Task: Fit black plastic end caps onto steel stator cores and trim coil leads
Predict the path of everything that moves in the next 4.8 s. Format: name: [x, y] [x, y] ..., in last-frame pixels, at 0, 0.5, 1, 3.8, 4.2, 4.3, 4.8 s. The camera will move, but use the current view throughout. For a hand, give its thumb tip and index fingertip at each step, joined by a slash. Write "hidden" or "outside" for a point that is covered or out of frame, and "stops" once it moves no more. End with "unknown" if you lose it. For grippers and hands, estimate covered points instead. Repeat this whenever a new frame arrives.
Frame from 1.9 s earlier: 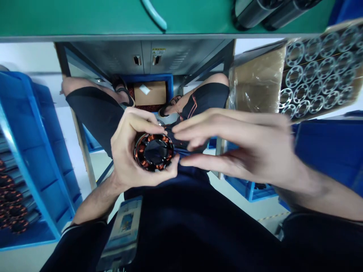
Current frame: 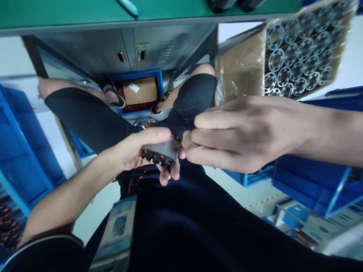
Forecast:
copper-wound steel stator with black end caps: [161, 151] [165, 147] [101, 147] hidden [114, 116] [122, 118] [134, 120]
left hand: [189, 149]/[184, 156] [184, 148]/[185, 150] [102, 151]/[124, 139] unknown
right hand: [182, 143]/[203, 153] [181, 160]/[197, 163] unknown

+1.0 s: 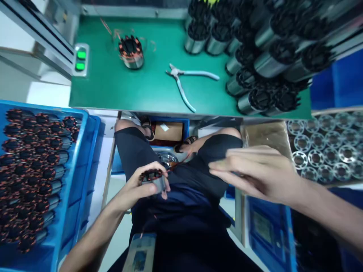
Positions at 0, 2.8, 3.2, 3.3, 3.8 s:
copper-wound steel stator with black end caps: [153, 181] hidden [173, 165] [178, 168] [179, 167]

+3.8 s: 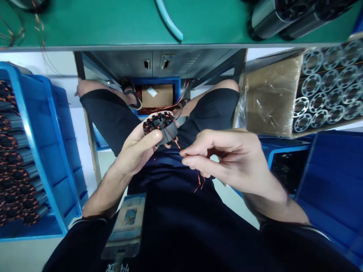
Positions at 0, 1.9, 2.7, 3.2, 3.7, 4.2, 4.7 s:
copper-wound steel stator with black end caps: [161, 129] [163, 164] [171, 158] [171, 154] [184, 174] [191, 172] [145, 160]
left hand: [161, 134]/[169, 123] [192, 174]/[173, 146] [188, 153]/[185, 146] [170, 135]/[181, 171] [207, 160]/[204, 169] [206, 171]/[203, 165] [152, 162]/[161, 161]
right hand: [177, 165]/[184, 164] [194, 175]/[192, 158] [185, 142]/[173, 136] unknown

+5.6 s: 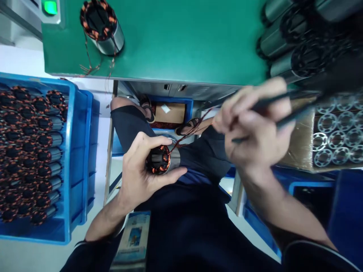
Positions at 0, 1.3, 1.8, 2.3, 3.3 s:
copper-wound steel stator with black end caps: [163, 159] hidden [171, 146] [164, 134] [175, 139]
cutting pliers with light blue handles: [286, 108] [203, 173] [204, 168] [185, 140] [188, 131]
right hand: [232, 100]/[229, 112] [200, 175]/[185, 154] [198, 171]/[183, 153] [178, 139]/[177, 144] [179, 144]/[175, 140]

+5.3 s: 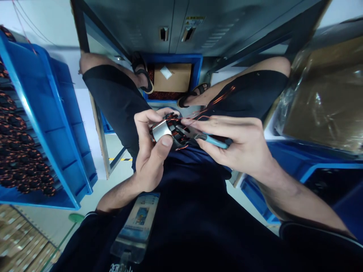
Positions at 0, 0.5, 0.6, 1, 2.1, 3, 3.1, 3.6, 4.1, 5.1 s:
copper-wound steel stator with black end caps: hidden [171, 134] [172, 138] [171, 135] [131, 161] [38, 111] [38, 111] [32, 103] outside hidden
cutting pliers with light blue handles: [204, 138] [207, 140] [206, 141] [204, 139] [164, 170] [164, 138] [162, 138] [160, 140] [163, 143] hidden
right hand: [199, 136]/[181, 124] [205, 137]/[181, 119] [206, 138]/[181, 124] [200, 132]/[178, 117] [144, 168]/[142, 169] [149, 147]/[154, 135] [148, 148]/[152, 136] [147, 150]/[150, 137] [152, 153]/[152, 140] unknown

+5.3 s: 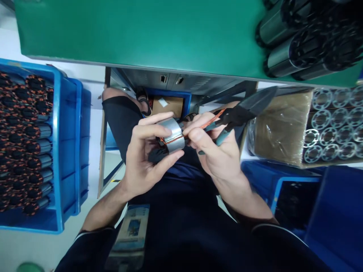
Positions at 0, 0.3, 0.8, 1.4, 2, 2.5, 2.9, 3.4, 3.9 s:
copper-wound steel stator with black end caps: [169, 136] [167, 135] [163, 135] [158, 136] [157, 118] [160, 118] [169, 137] [165, 141] [169, 142]
cutting pliers with light blue handles: [235, 117] [223, 129] [189, 153] [187, 152] [170, 124] [173, 107] [198, 130] [199, 154] [203, 155]
left hand: [183, 153]/[169, 135] [170, 144]/[161, 139] unknown
right hand: [189, 129]/[178, 132] [176, 135]/[173, 138] [186, 157]/[174, 145] [181, 154]/[174, 152] [161, 114]/[164, 124] [164, 109]/[164, 116] [181, 145]/[175, 139] [193, 152]/[176, 137] [198, 155]/[179, 137]

